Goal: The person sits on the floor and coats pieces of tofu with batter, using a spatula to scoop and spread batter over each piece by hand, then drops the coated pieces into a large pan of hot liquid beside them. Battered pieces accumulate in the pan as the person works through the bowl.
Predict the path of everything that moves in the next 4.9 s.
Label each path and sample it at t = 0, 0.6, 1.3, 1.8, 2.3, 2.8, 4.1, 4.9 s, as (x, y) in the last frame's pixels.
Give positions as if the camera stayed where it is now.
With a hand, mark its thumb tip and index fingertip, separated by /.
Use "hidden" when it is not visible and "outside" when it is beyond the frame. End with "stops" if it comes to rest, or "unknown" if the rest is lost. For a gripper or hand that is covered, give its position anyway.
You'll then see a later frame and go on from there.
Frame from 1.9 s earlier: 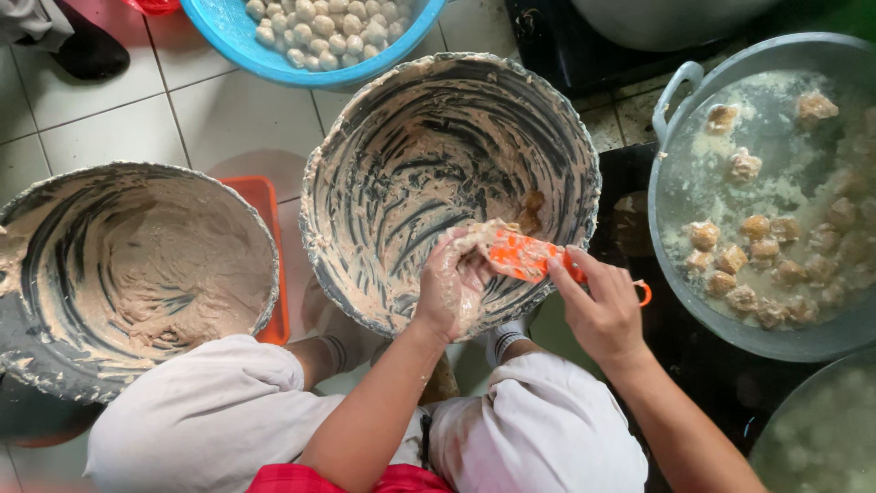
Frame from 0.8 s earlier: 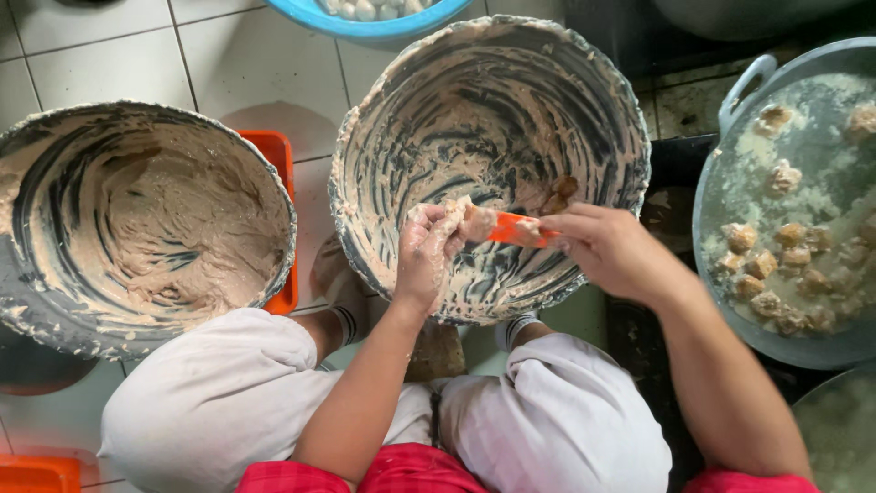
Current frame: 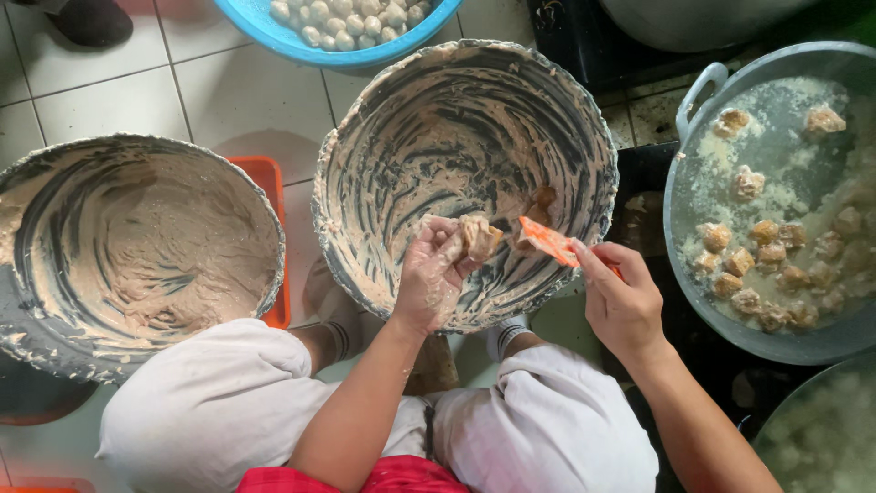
orange plastic spatula: (558, 246) (529, 220) (428, 286) (503, 240) (562, 244) (587, 220) (764, 320) (543, 215)
batter-coated tofu piece: (478, 237) (449, 230) (377, 221) (453, 230) (483, 232) (545, 245) hidden (754, 169)
left hand: (455, 237)/(454, 232) (436, 242)/(424, 230) (392, 237)/(371, 224) (447, 227)/(446, 227) (456, 225)/(457, 226) (520, 247)/(513, 223) (516, 219)/(525, 184) (460, 242)/(445, 217)
right hand: (588, 267)/(576, 247) (553, 248)/(545, 229) (455, 280)/(440, 280) (534, 260)/(521, 240) (589, 263)/(573, 246) (547, 268)/(556, 238) (731, 343)/(734, 327) (574, 238)/(572, 220)

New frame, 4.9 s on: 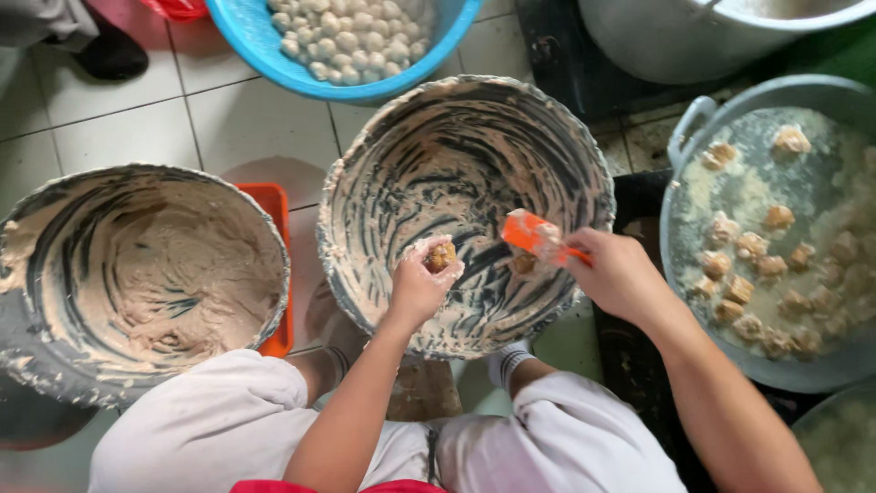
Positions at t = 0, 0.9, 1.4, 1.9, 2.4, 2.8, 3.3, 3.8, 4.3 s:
orange plastic spatula: (542, 240) (444, 236) (451, 291) (464, 272) (430, 308) (497, 257) (521, 221) (535, 247) (585, 257)
batter-coated tofu piece: (439, 256) (351, 229) (376, 232) (383, 240) (372, 240) (424, 246) (500, 268) (497, 251) (516, 247)
left hand: (461, 265)/(447, 241) (379, 242)/(360, 214) (378, 233)/(386, 215) (394, 235)/(396, 221) (396, 242)/(391, 220) (446, 251)/(423, 239) (491, 262)/(491, 262) (508, 245)/(507, 251) (499, 248)/(504, 243)
right hand: (573, 262)/(571, 244) (399, 268)/(407, 266) (479, 283)/(463, 279) (478, 272)/(469, 267) (460, 299)/(449, 298) (518, 279)/(510, 262) (516, 257)/(529, 233) (558, 281)/(563, 267) (604, 282)/(598, 264)

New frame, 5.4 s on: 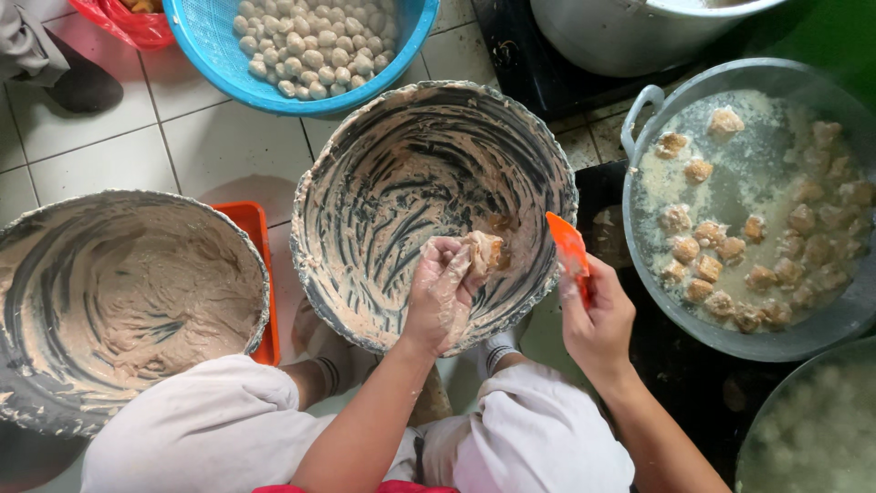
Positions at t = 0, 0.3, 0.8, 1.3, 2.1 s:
orange plastic spatula: (571, 252) (572, 239) (661, 334) (597, 281) (510, 270)
batter-coated tofu piece: (483, 253) (499, 246) (687, 185) stops
left hand: (464, 255)/(458, 252) (478, 242)/(472, 237) (558, 209)/(556, 183) (490, 264)/(488, 256) (445, 246)/(439, 234)
right hand: (559, 278)/(568, 257) (537, 281)/(555, 248) (633, 352)/(638, 345) (610, 311)/(615, 293) (508, 266)/(516, 260)

